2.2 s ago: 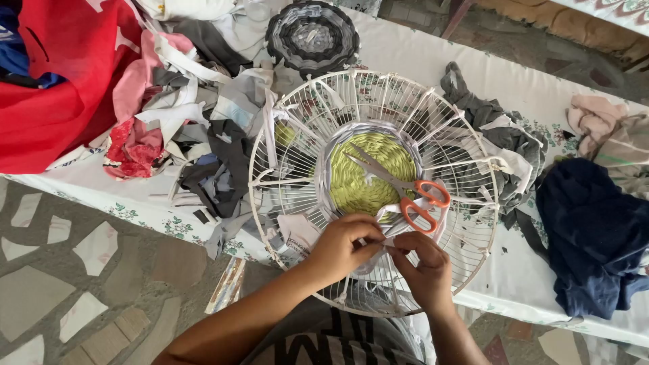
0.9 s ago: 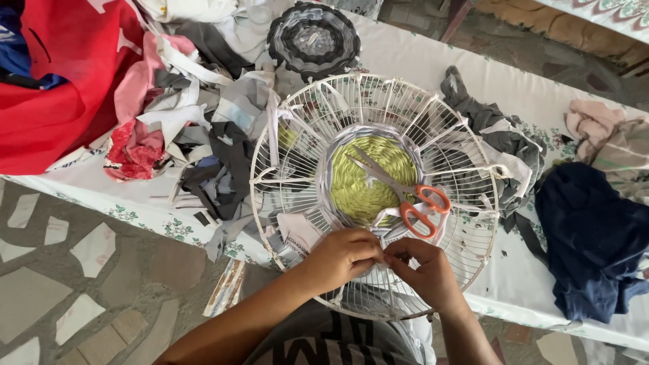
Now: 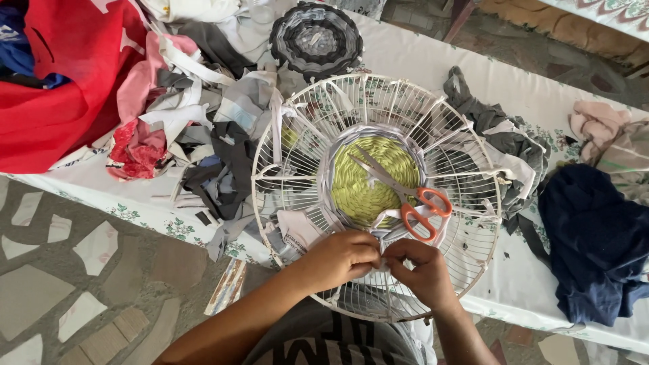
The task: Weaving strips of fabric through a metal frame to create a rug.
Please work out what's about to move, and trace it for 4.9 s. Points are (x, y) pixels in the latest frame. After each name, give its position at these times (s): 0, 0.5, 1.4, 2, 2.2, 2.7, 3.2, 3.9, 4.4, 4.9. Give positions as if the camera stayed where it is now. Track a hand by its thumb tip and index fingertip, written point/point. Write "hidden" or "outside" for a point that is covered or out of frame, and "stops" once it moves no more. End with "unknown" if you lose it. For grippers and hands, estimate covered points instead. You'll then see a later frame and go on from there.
pale lilac fabric strip: (381, 260) (384, 257) (374, 250) (385, 244) (391, 241) (388, 231) (377, 233) (380, 228) (345, 184) (379, 202)
left hand: (371, 268)/(374, 265) (369, 263)/(371, 261) (373, 244)/(382, 247) (382, 240)/(386, 243) (380, 235)/(382, 233) (357, 239)/(358, 242) (362, 238)/(363, 245) (351, 215)/(368, 210) (279, 172)/(291, 181) (339, 199)/(347, 194)
right hand: (391, 266)/(386, 259) (396, 254)/(392, 251) (397, 245)/(395, 241) (393, 248)/(392, 237) (403, 243)/(399, 237) (442, 226)/(435, 232) (438, 229)/(431, 231) (422, 239)/(415, 238) (437, 216)/(430, 215) (438, 207)/(426, 199)

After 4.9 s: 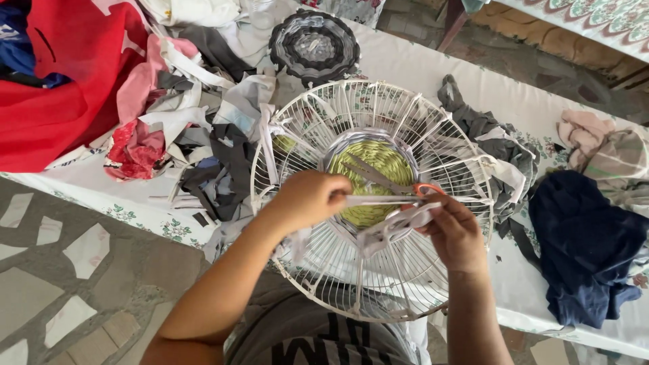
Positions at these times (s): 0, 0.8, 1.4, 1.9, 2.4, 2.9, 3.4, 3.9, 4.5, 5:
pale lilac fabric strip: (377, 203) (385, 219) (365, 193) (370, 217) (392, 192) (351, 245) (381, 244) (381, 250) (378, 252) (374, 251)
left hand: (339, 199)/(346, 195) (370, 208)/(375, 205) (278, 133)/(281, 159) (370, 215)/(368, 229) (302, 171)/(309, 177) (250, 114)/(249, 107) (395, 230)/(398, 220) (386, 227)/(391, 219) (381, 228)/(383, 221) (381, 228)/(380, 221)
right hand: (434, 208)/(423, 200) (408, 223)/(395, 213) (441, 212)/(432, 218) (374, 244)/(370, 243) (483, 220)/(474, 224) (427, 205)/(420, 209) (409, 218)/(406, 224) (400, 225)/(396, 227) (397, 223)/(395, 223) (389, 231)/(390, 222)

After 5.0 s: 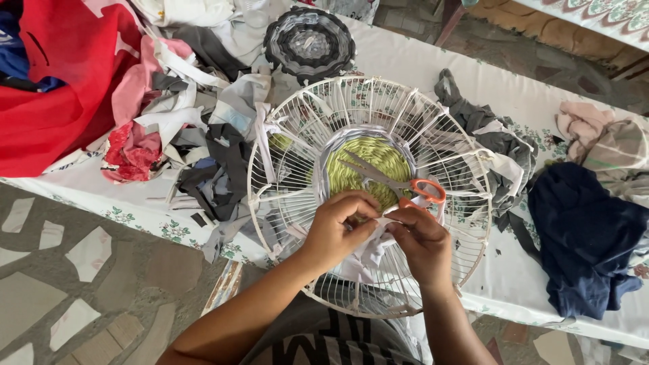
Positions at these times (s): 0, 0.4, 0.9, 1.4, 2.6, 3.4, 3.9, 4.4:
pale lilac fabric strip: (373, 248) (371, 249) (384, 240) (372, 249) (438, 212) (409, 221) (385, 241) (387, 248)
left hand: (379, 225)/(378, 217) (374, 227)/(374, 221) (376, 237)/(378, 237) (369, 236)/(374, 235) (388, 220)/(393, 214) (372, 229)/(377, 231) (365, 242)/(374, 239) (375, 236)/(371, 248)
right hand: (387, 228)/(388, 219) (382, 238)/(381, 236) (459, 208)/(433, 206) (394, 243)/(390, 232) (518, 200)/(503, 185) (434, 216)/(428, 210) (393, 253)/(389, 248) (391, 242)/(387, 243)

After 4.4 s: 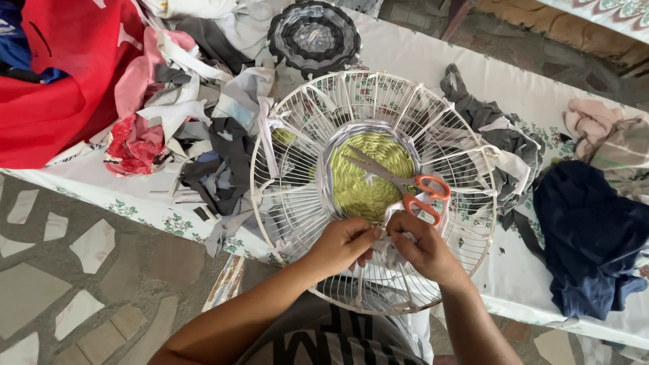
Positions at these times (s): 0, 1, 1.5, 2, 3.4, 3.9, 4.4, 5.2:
pale lilac fabric strip: (389, 245) (418, 251) (420, 258) (427, 244) (406, 231) (395, 217) (400, 216) (404, 216)
left hand: (377, 233)/(373, 246) (387, 254)/(381, 267) (387, 248)/(385, 255) (379, 258)/(370, 261) (390, 265)/(369, 281) (393, 224)/(386, 238) (374, 254)/(362, 272) (393, 256)/(370, 276)
right hand: (394, 240)/(389, 241) (422, 219)/(439, 237) (424, 240)/(439, 242) (453, 215)/(456, 213) (431, 172)/(436, 204) (393, 197)/(404, 217) (434, 162)/(438, 187) (426, 151)/(436, 185)

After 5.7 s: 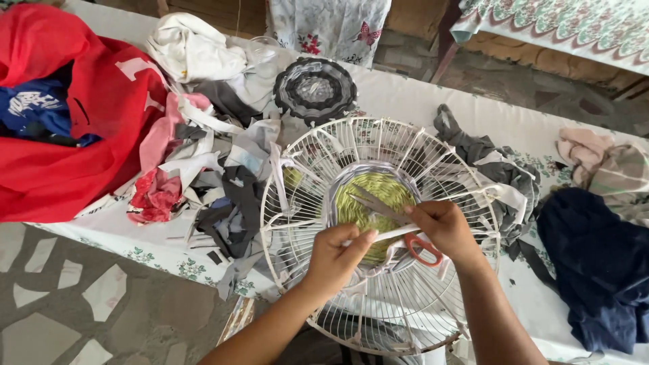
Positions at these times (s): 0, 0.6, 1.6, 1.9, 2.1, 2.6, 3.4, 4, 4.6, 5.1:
pale lilac fabric strip: (390, 235) (398, 251) (391, 217) (388, 237) (372, 235) (377, 230) (386, 235) (387, 252) (387, 239) (434, 226)
left hand: (370, 238)/(354, 259) (397, 266)/(397, 273) (361, 218)/(371, 228) (342, 225)/(350, 247) (355, 214)/(356, 198) (335, 215)/(346, 230) (362, 207)/(364, 233) (374, 256)/(372, 265) (386, 249)/(380, 252) (384, 270)/(371, 275)
right hand: (404, 210)/(427, 236) (397, 228)/(399, 240) (423, 206)/(423, 219) (421, 197)/(423, 213) (399, 209)/(419, 234) (407, 207)/(409, 218) (399, 205)/(418, 233) (398, 223)/(403, 236) (404, 236)/(395, 227) (492, 172)/(472, 169)

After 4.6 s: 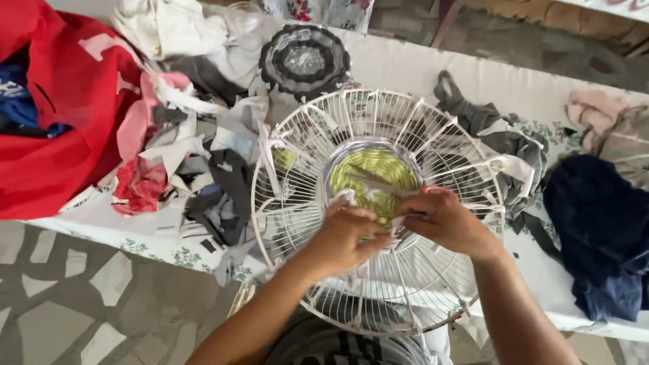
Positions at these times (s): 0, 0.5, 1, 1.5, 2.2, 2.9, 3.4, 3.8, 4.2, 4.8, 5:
pale lilac fabric strip: (385, 229) (434, 214) (390, 239) (402, 222) (399, 215) (391, 229) (419, 236) (392, 226) (407, 216) (367, 246) (393, 237)
left hand: (385, 240)/(379, 243) (383, 261)/(370, 267) (374, 243)/(364, 259) (376, 252)/(363, 268) (389, 233)/(383, 246) (387, 236)/(391, 242) (386, 282)/(356, 297) (387, 237)/(399, 238) (375, 236)/(368, 263) (351, 258)/(356, 249) (355, 237)/(360, 206)
right hand: (404, 226)/(394, 216) (495, 155)/(474, 153) (381, 267)/(363, 230) (435, 161)/(443, 159) (419, 184)/(408, 174) (401, 222)/(391, 210) (474, 159)/(469, 179) (400, 204)/(415, 223) (444, 167)/(446, 189) (352, 259)/(349, 239) (417, 235)/(416, 219)

